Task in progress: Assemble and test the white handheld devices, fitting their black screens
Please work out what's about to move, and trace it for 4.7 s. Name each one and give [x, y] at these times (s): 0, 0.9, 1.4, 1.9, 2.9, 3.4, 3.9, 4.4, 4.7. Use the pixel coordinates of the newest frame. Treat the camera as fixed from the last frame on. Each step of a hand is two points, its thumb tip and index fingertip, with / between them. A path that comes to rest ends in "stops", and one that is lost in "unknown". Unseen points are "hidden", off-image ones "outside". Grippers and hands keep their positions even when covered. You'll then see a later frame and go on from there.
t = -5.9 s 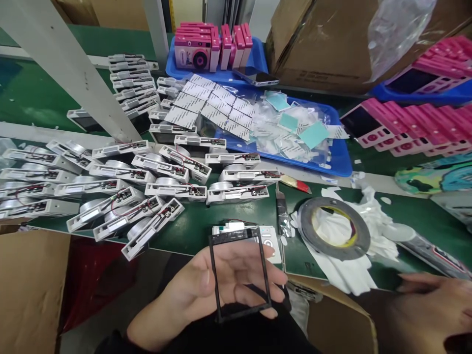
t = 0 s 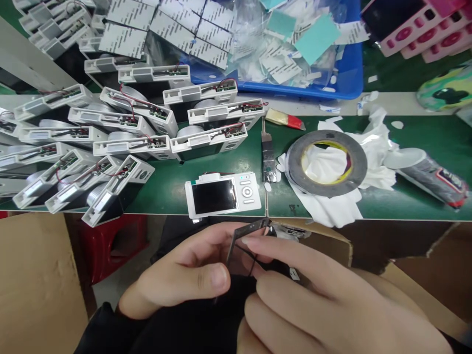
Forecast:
black-framed clear screen cover: [242, 256] [245, 255] [247, 254] [234, 249] [289, 248] [304, 262] hidden hidden hidden
white cleaning cloth: [330, 205] [330, 205] [330, 205] [330, 205] [330, 205] outside hidden hidden hidden
left hand: [221, 275]/[262, 231] [229, 278]/[267, 236] [226, 280]/[265, 238] [211, 254]/[260, 226] [279, 253]/[294, 230] [284, 247]/[306, 240] unknown
right hand: [241, 296]/[260, 334] [231, 309]/[253, 329] [251, 297]/[256, 328] unknown

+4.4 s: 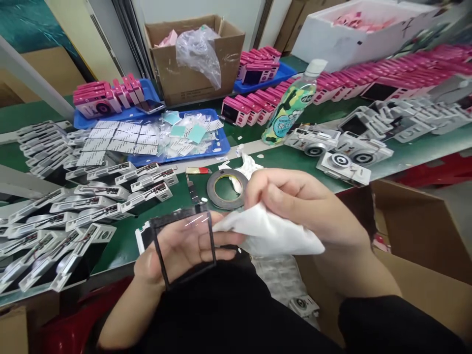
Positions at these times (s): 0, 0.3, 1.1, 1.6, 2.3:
black-framed clear screen cover: [184, 246] [157, 284] [205, 289] [235, 247] [204, 236]
white cleaning cloth: [271, 232] [245, 264] [256, 239] [284, 245] [250, 240]
left hand: [143, 268]/[208, 218] [108, 298]/[183, 242] [162, 297]/[231, 250] [211, 252]/[252, 224] [166, 229]/[224, 208]
right hand: [259, 187]/[249, 208] [284, 258]/[247, 232] [268, 249]/[261, 254] [285, 219]/[290, 234] [297, 210]/[243, 213]

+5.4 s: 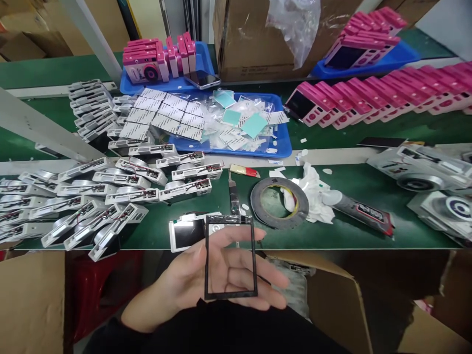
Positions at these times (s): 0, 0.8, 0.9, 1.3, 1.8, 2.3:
black-framed clear screen cover: [231, 258] [227, 265] [218, 266] [199, 280] [189, 283] [192, 281]
white cleaning cloth: hidden hidden hidden [256, 283] [227, 289] [225, 288]
left hand: [203, 243]/[261, 235] [206, 257]/[253, 243] [199, 268]/[242, 242] [182, 293]/[219, 257] [174, 303]/[206, 265] [178, 304]/[206, 264]

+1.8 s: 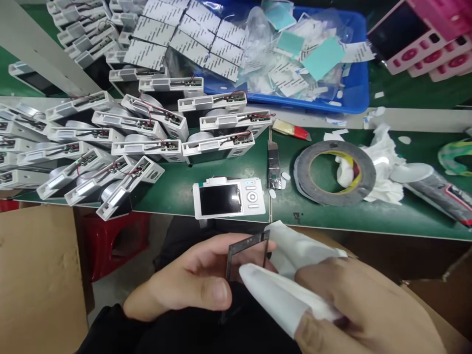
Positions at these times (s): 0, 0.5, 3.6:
black-framed clear screen cover: [246, 267] [248, 264] [251, 279]
left hand: [229, 297]/[266, 243] [232, 298]/[265, 241] [213, 272]/[291, 270]
right hand: [284, 287]/[283, 322] [267, 276]/[277, 303] unknown

